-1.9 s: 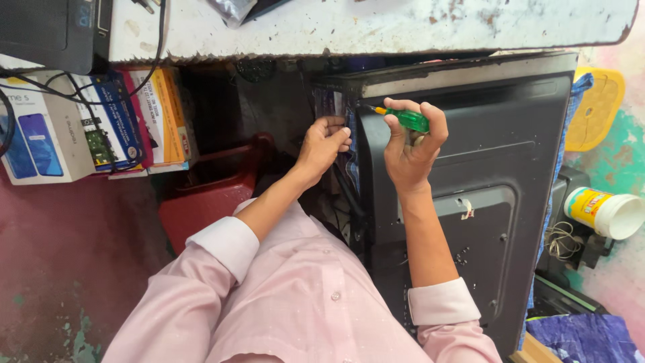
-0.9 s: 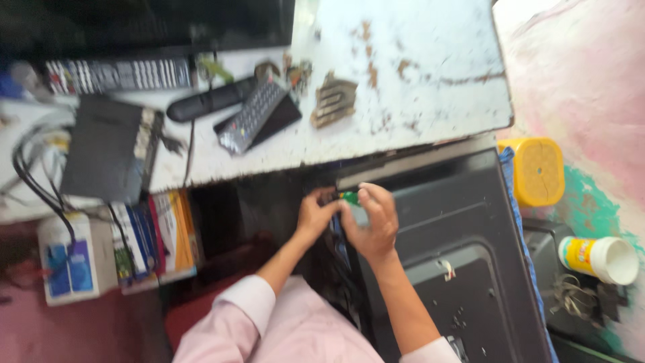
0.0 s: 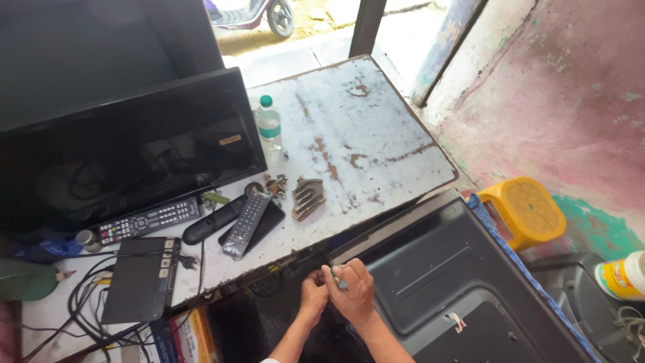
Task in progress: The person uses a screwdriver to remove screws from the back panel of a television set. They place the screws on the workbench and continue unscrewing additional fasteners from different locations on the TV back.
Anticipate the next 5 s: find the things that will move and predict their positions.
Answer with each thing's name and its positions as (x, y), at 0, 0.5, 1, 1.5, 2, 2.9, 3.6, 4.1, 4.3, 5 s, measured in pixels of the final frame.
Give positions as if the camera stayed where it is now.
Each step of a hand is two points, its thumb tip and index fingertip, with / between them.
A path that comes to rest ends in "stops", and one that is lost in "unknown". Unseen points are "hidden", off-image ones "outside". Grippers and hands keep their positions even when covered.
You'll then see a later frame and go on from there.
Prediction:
green-handled screwdriver: (338, 281) (337, 272) (341, 269) (341, 274) (335, 267) (345, 272) (338, 277) (338, 274) stops

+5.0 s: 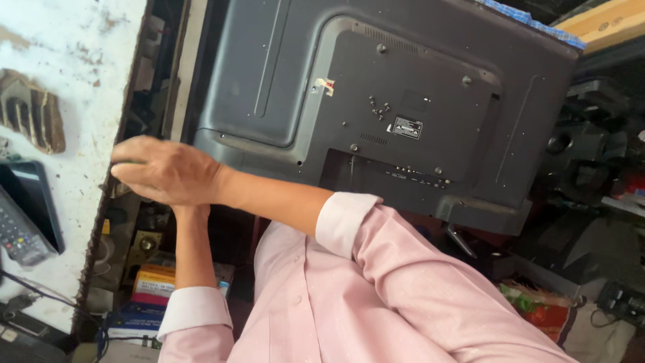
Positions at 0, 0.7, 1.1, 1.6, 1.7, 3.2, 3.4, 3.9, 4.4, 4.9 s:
green-handled screwdriver: (131, 162) (345, 114) (553, 215) (585, 264) (585, 270) (546, 265) (532, 266) (492, 248) (457, 229) (453, 233)
small metal screw: hidden hidden hidden hidden hidden (459, 244) (450, 247) (447, 253) (430, 234) hidden
left hand: (169, 144)/(171, 136) (252, 139)/(248, 130) (368, 113)/(375, 111) (376, 121)/(379, 114) (378, 120)/(381, 114) (452, 244)/(456, 241) (441, 246)/(447, 244) (427, 235)/(421, 221) (419, 214)/(405, 192) (418, 212)/(406, 191)
right hand: (120, 182)/(119, 174) (352, 102)/(366, 65) (580, 187)/(584, 182) (620, 243)/(617, 243) (615, 250)/(619, 248) (557, 266)/(589, 250) (539, 267)/(574, 250) (494, 246)/(520, 242) (454, 227)/(466, 224) (445, 234)/(457, 225)

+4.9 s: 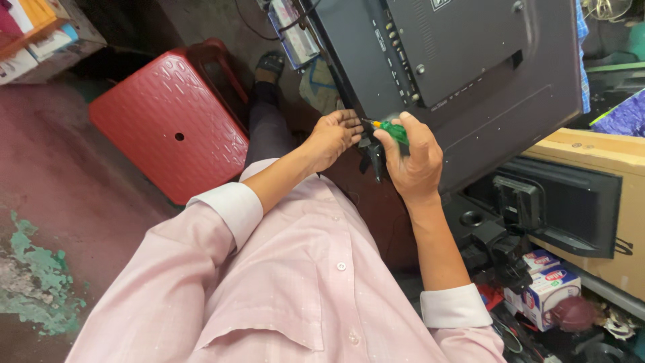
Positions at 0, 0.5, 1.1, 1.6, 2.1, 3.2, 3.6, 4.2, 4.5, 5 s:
left hand: (355, 134)/(359, 112) (362, 91)/(366, 105) (368, 85)/(368, 95) (366, 89)/(367, 97) (364, 89)/(362, 96) (364, 93)/(362, 98) (363, 92)/(365, 98) (366, 89)/(366, 96) (370, 90)/(366, 99) (366, 96)/(366, 102)
right hand: (378, 132)/(405, 114) (393, 133)/(406, 118) (377, 124)/(392, 127) (378, 123)/(393, 128) (372, 121)/(387, 127) (378, 129)/(392, 133) (381, 128)/(395, 129) (380, 120)/(393, 130) (390, 125)/(402, 131) (396, 128)/(411, 134)

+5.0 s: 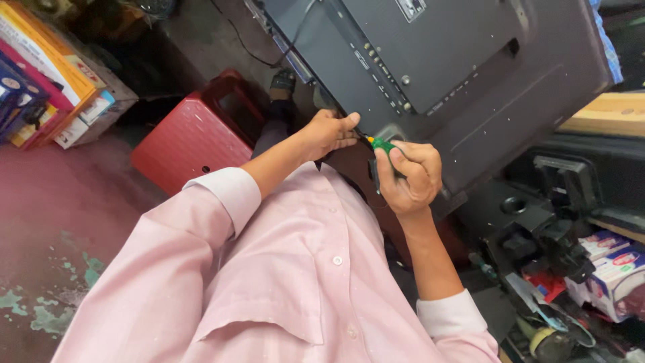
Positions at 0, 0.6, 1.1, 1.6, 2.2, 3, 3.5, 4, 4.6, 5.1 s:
green-handled screwdriver: (381, 145) (378, 149) (380, 145) (377, 152) (348, 186) (354, 190) hidden hidden (412, 89) (399, 77)
left hand: (360, 112)/(363, 115) (362, 113)/(362, 118) (360, 115)/(359, 120) (354, 137)/(356, 138) (375, 126)/(369, 120) (377, 128)/(373, 131) (328, 110)/(322, 109) outside outside outside
right hand: (381, 148)/(393, 154) (383, 152)/(394, 160) (384, 148)/(395, 156) (375, 160)/(389, 172) (352, 187)/(340, 199) (353, 191)/(349, 204) (366, 124)/(374, 133) unknown

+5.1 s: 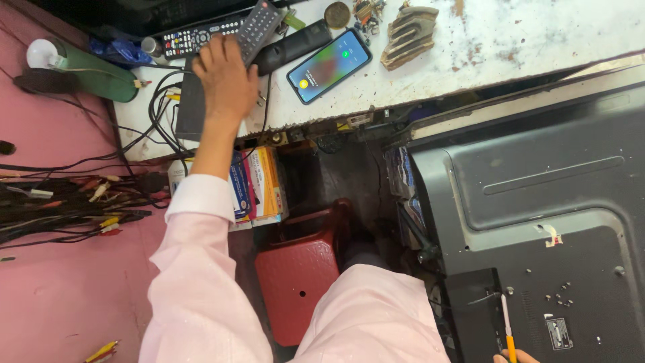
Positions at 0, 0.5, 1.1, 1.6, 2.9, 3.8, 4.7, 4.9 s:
green-handled screwdriver: (511, 349) (501, 352) (499, 357) (499, 362) outside outside outside outside
left hand: (258, 65)/(235, 34) (346, 104)/(339, 55) (336, 110)/(319, 74) (354, 108)/(349, 60) (543, 315)/(540, 305) outside outside outside
right hand: (485, 340)/(492, 332) (476, 336)/(489, 332) (482, 342)/(497, 336) (485, 347)/(500, 343) outside outside outside outside

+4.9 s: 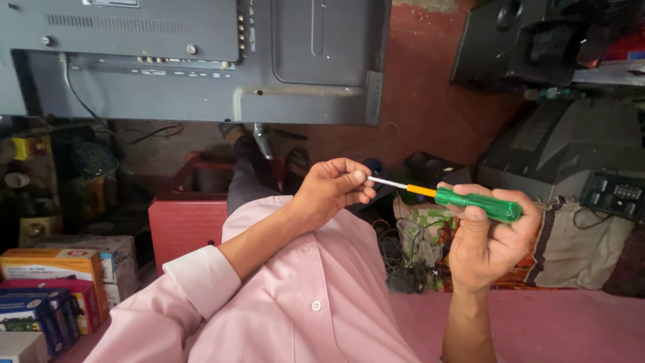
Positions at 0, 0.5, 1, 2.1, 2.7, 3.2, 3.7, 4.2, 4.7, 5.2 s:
green-handled screwdriver: (444, 197) (435, 191) (430, 149) (410, 131) (413, 134) (406, 127) stops
small metal screw: (367, 177) (371, 173) (386, 129) hidden hidden hidden hidden hidden hidden hidden
left hand: (359, 173)/(365, 175) (363, 166)/(368, 169) (362, 150)/(363, 147) (348, 149)/(351, 142) (331, 154)/(337, 150) (308, 168)/(310, 161) (251, 147)/(252, 123) (245, 117)/(253, 119) (248, 120)/(249, 122) (249, 120)/(254, 120)
right hand: (473, 205)/(497, 197) (447, 194)/(489, 184) (429, 150)/(459, 145) (418, 133)/(441, 112) (421, 131)/(438, 132) (421, 124)/(433, 138) (425, 124)/(440, 138) (423, 125)/(439, 144) (422, 128)/(438, 141) (419, 124)/(435, 140)

